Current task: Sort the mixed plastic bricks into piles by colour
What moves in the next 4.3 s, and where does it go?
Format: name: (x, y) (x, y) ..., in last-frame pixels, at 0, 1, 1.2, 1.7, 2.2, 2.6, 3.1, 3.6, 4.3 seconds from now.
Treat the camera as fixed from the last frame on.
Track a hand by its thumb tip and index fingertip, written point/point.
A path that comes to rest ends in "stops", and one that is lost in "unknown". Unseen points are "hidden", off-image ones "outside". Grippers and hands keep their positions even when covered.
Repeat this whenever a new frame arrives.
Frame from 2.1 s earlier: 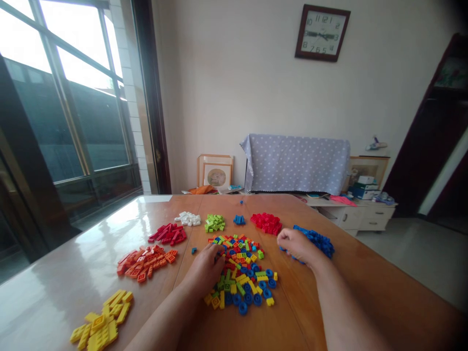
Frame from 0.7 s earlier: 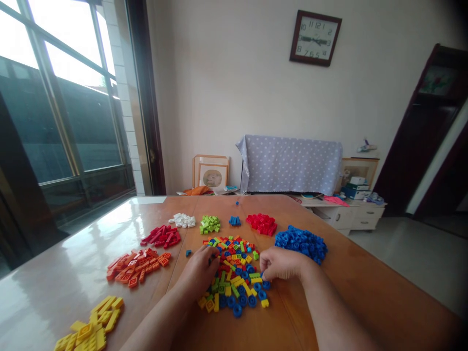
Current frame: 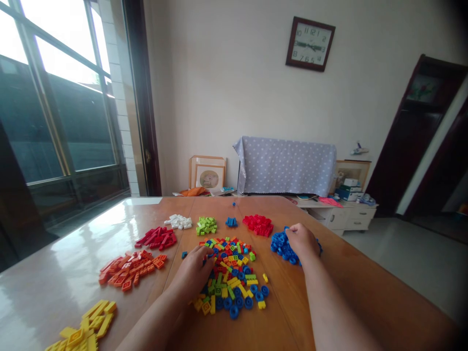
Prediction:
flat yellow brick: hidden hidden hidden hidden (197, 261) (187, 268) hidden hidden hidden
left hand: (214, 257)/(215, 256) (210, 248)/(212, 244) (209, 249)/(212, 246) (213, 267)/(217, 264) (204, 259)/(205, 254) (192, 267)/(195, 262) (76, 316)/(83, 304) (86, 326)/(96, 309) (117, 326)/(109, 297)
right hand: (288, 229)/(290, 233) (256, 237)/(255, 240) (253, 242)/(252, 245) (250, 245)/(249, 248) (247, 246)/(246, 250) (248, 245)/(248, 250) (239, 253)/(241, 259) (265, 282)/(262, 288) (265, 284)/(261, 291)

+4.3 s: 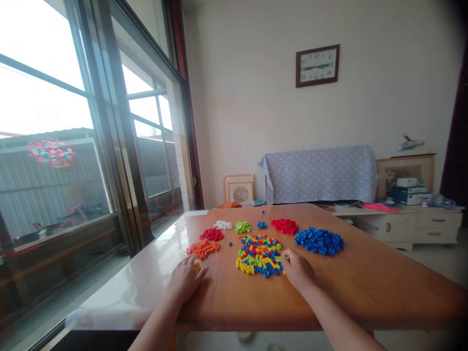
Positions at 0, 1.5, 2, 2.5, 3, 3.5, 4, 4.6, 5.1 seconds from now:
left hand: (204, 269)/(197, 257) (222, 267)/(222, 253) (249, 273)/(244, 253) (233, 275)/(235, 258) (231, 275)/(231, 274) (203, 272)/(207, 266) (218, 279)/(217, 275) (203, 273)/(197, 259) (202, 269)/(201, 265)

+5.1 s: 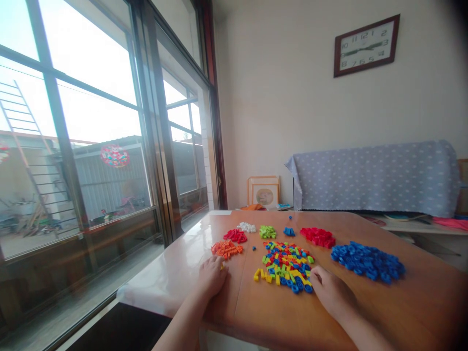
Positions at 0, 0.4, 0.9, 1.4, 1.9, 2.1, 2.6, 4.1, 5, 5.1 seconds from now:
long yellow brick: (257, 275) (257, 275) (257, 275) (260, 271) (243, 264) hidden hidden hidden hidden hidden
left hand: (226, 268)/(225, 264) (225, 267)/(224, 261) (233, 265)/(233, 258) (259, 276)/(256, 275) (238, 266)/(239, 270) (222, 264)/(222, 267) (208, 260)/(209, 259) (250, 272)/(252, 264) (257, 275)/(256, 280) (257, 275)/(256, 280)
right hand: (314, 275)/(315, 282) (315, 275)/(316, 284) (315, 274)/(316, 283) (315, 274)/(314, 281) (314, 274)/(315, 282) (315, 274)/(315, 282) (314, 275)/(315, 282) (321, 273)/(315, 271) (334, 280)/(327, 279) (335, 280)/(328, 279)

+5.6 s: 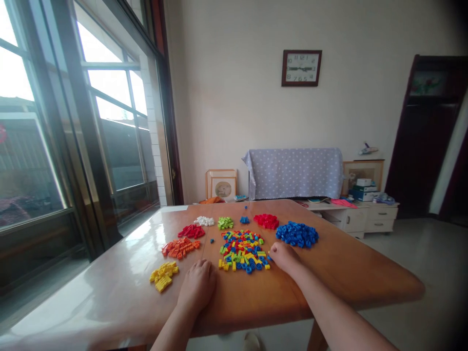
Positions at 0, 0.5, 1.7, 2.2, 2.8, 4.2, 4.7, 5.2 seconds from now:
small yellow brick: (268, 253) hidden (208, 266) (207, 267) hidden hidden hidden hidden
left hand: (214, 270)/(213, 275) (212, 271)/(216, 261) (209, 268)/(212, 270) (210, 268)/(212, 272) (200, 263)/(200, 270) (205, 266)/(196, 259) (205, 268)/(203, 258) (212, 270)/(215, 267)
right hand: (273, 252)/(275, 257) (236, 260)/(237, 268) (210, 266)/(212, 271) (212, 267)/(210, 271) (208, 268)/(209, 272) (214, 261)/(211, 260) (225, 250)/(223, 247) (233, 257)/(229, 257)

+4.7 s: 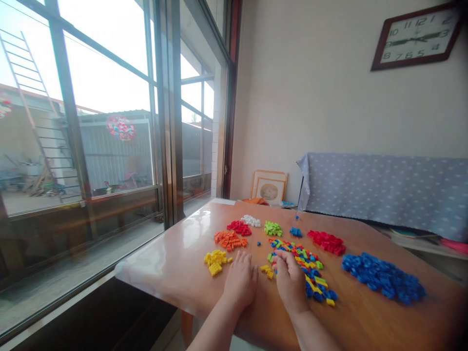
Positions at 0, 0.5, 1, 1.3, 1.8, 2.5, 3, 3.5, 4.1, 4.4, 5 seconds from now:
yellow rectangular brick: (265, 269) (265, 269) (266, 269) (244, 259) hidden hidden hidden hidden hidden hidden hidden
left hand: (255, 268)/(252, 257) (262, 274)/(264, 271) (261, 270)/(262, 274) (239, 263)/(241, 267) (239, 266)/(243, 262) (270, 275)/(276, 275) (240, 261)/(244, 260) (227, 257)/(232, 250) (237, 259)/(243, 256) (240, 262)/(245, 260) (262, 246)/(264, 244)
right hand: (279, 258)/(275, 253) (288, 270)/(281, 267) (286, 267)/(279, 264) stops

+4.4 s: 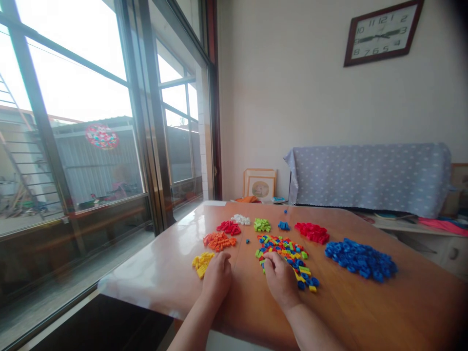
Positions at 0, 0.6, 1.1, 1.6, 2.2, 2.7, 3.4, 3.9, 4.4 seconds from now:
small blue brick: hidden hidden hidden hidden (313, 274) (326, 270) hidden hidden hidden
left hand: (226, 262)/(232, 259) (248, 244)/(250, 242) (259, 232)/(259, 231) (261, 233)/(260, 232) (265, 233)/(264, 233) (264, 232)/(263, 233) (260, 232)/(258, 231) (248, 232)/(245, 228) unknown
right hand: (269, 261)/(264, 259) (270, 259)/(264, 258) (272, 256)/(266, 253) (292, 245)/(289, 242) (316, 277)/(315, 278) (332, 269)/(327, 265) (332, 263)/(329, 261) (309, 249)/(306, 250) (304, 252)/(303, 256)

